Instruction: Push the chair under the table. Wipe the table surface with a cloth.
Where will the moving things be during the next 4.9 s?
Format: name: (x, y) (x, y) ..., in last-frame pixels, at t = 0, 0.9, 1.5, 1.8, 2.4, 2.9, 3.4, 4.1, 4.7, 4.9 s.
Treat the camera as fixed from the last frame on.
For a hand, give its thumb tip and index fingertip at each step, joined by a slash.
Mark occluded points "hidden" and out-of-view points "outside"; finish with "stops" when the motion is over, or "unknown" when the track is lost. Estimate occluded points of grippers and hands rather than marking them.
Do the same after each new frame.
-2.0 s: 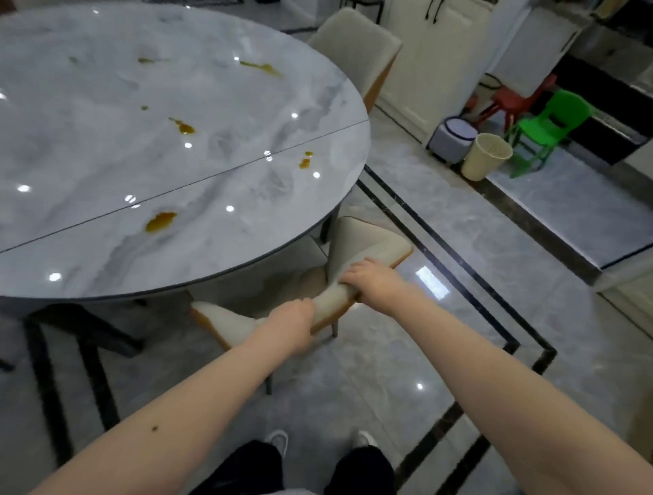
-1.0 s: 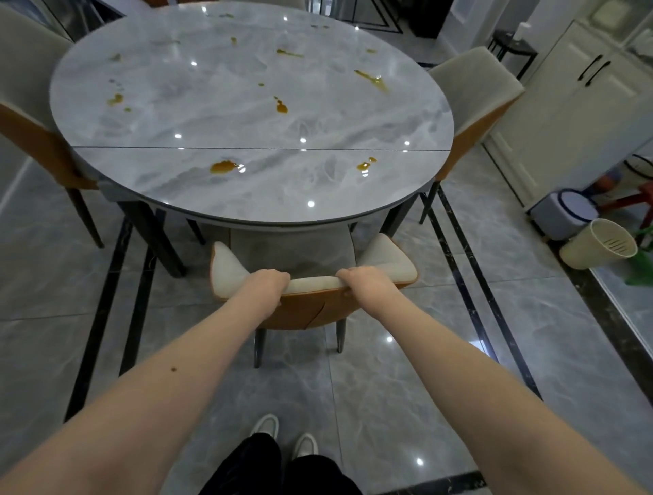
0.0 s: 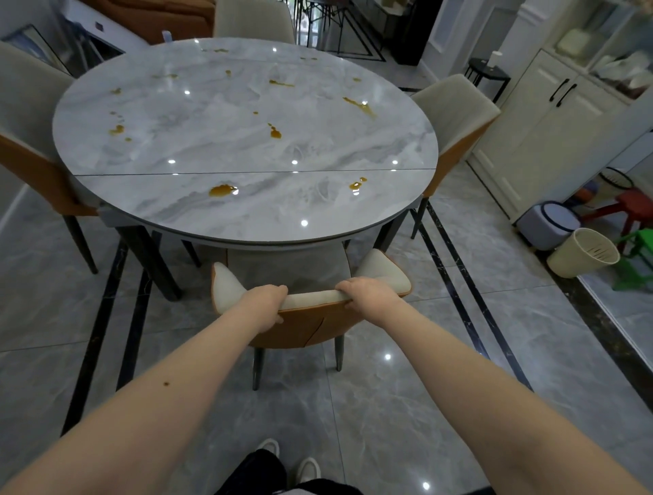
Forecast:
beige and orange dining chair: (306, 301) (274, 317) stops
left hand: (283, 317)/(285, 297) (406, 273)/(411, 248) outside outside unknown
right hand: (346, 301)/(337, 287) (442, 291)/(446, 261) outside outside unknown

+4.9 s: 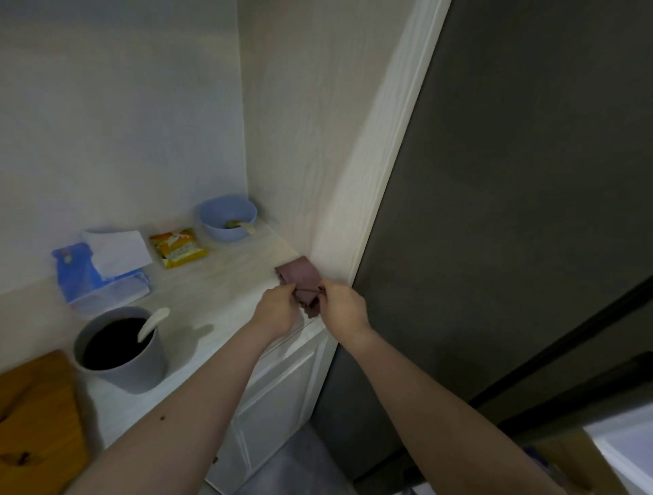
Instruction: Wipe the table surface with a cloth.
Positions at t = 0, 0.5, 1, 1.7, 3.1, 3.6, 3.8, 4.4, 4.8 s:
mauve cleaning cloth: (303, 283) (341, 371) outside hidden hidden hidden hidden hidden hidden
left hand: (294, 298)/(296, 303) (339, 337)/(347, 334) outside unknown
right hand: (328, 292)/(322, 292) (359, 354)/(352, 351) outside unknown

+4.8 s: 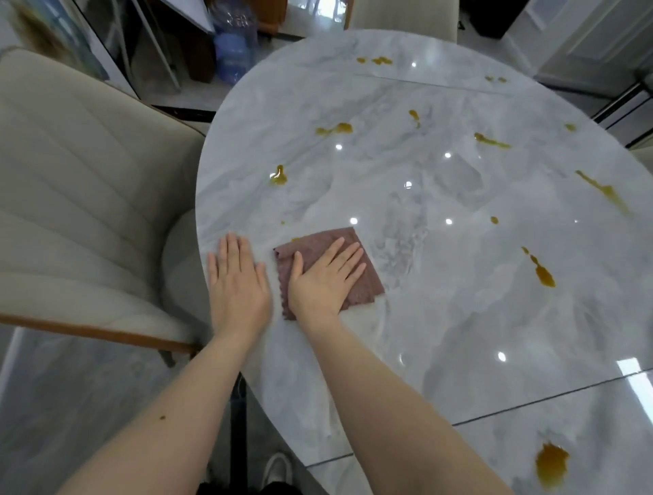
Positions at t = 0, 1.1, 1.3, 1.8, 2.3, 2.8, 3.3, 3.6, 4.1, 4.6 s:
mauve cleaning cloth: (328, 272) (301, 245) (300, 209) (294, 182) (306, 230) (296, 214) (331, 226) (288, 182) (304, 263) (282, 182)
left hand: (257, 261)/(237, 236) (226, 197)/(213, 175) (236, 173)/(223, 153) (235, 176)/(226, 155) (245, 187)/(241, 162) (241, 184)/(242, 165) (233, 187)/(228, 170) (233, 186)/(228, 167) (228, 190)/(222, 171) (232, 163)/(227, 143)
right hand: (300, 253)/(345, 240) (274, 221)/(322, 216) (274, 187)/(318, 181) (273, 173)/(273, 152) (275, 222)/(294, 194) (275, 205)/(276, 184) (311, 212)/(325, 191) (266, 170)/(275, 148) (281, 249)/(294, 223) (256, 173)/(261, 151)

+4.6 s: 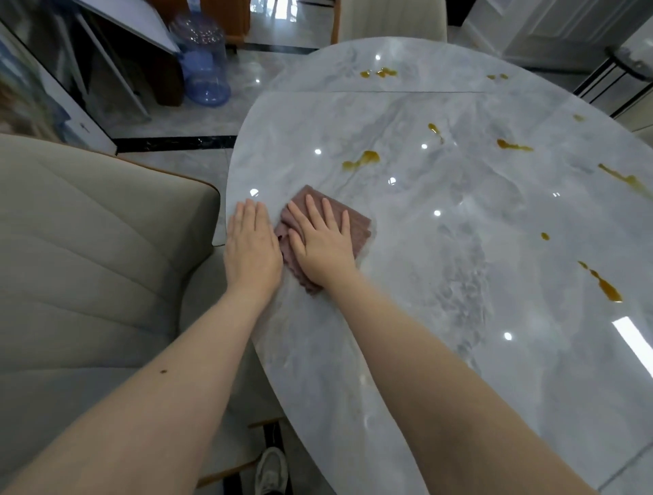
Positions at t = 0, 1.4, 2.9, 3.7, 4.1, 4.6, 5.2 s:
mauve cleaning cloth: (322, 235) (383, 326) (315, 227) (263, 211) (212, 141) (261, 122) (286, 115)
left hand: (265, 225)/(253, 201) (312, 323)/(300, 293) (262, 237)/(255, 220) (174, 154)/(190, 151) (196, 119)/(203, 115) (254, 94)/(253, 94) (288, 87)/(296, 87)
right hand: (292, 230)/(292, 202) (347, 319)/(367, 281) (293, 216)/(294, 190) (282, 183)/(286, 178) (226, 112)/(222, 126) (284, 97)/(277, 110) (315, 111)/(319, 119)

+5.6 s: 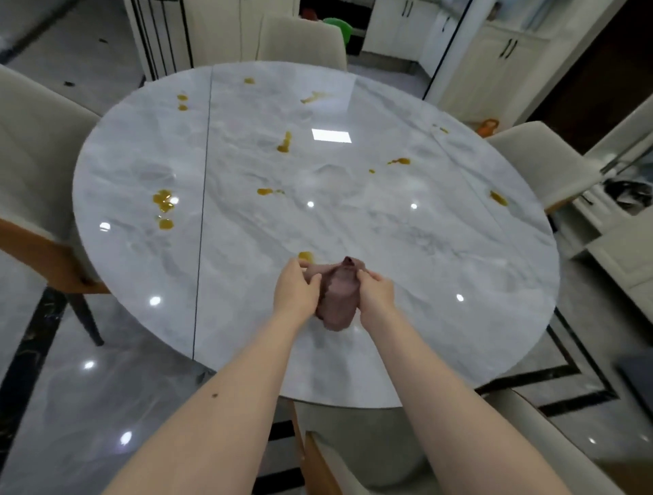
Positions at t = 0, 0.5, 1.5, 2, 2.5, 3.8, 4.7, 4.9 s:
mauve cleaning cloth: (337, 293) (321, 279) (282, 243) (286, 244) (286, 232) (269, 185) (212, 261) (177, 257)
left hand: (315, 275)/(308, 267) (260, 268)/(252, 254) (247, 260)/(244, 249) (241, 257)/(242, 250) (223, 224)/(228, 209) (224, 227)/(225, 211) (117, 236)/(110, 227) (114, 225)/(104, 211)
right hand: (355, 273)/(351, 271) (303, 277)/(320, 258) (265, 247)/(271, 231) (272, 246)/(279, 228) (266, 231)/(290, 215) (260, 191)/(259, 177) (192, 270)/(210, 247) (148, 266)/(182, 241)

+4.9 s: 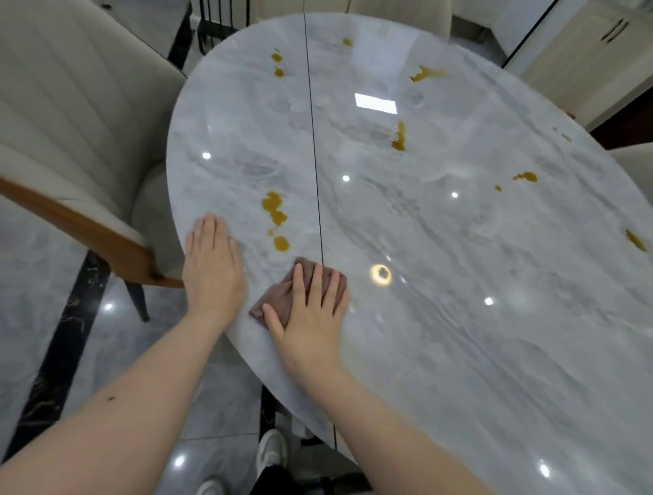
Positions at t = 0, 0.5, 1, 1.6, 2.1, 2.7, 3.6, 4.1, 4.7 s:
mauve cleaning cloth: (300, 292) (287, 186) (281, 240) (265, 242) (302, 261) (262, 170) (278, 218) (289, 242) (256, 254)
left hand: (226, 240)/(212, 218) (212, 218)/(196, 200) (212, 217)/(197, 198) (211, 216)/(197, 198) (209, 220)/(196, 199) (210, 218)/(197, 200) (217, 245)/(206, 224) (217, 246)/(205, 224) (217, 248)/(202, 236)
right hand: (269, 304)/(302, 268) (261, 189)/(290, 165) (277, 253)/(263, 230) (261, 258)/(246, 232) (314, 248)/(296, 236) (263, 181)/(258, 160) (278, 230)/(273, 208) (293, 258)/(285, 234) (275, 252)/(253, 245)

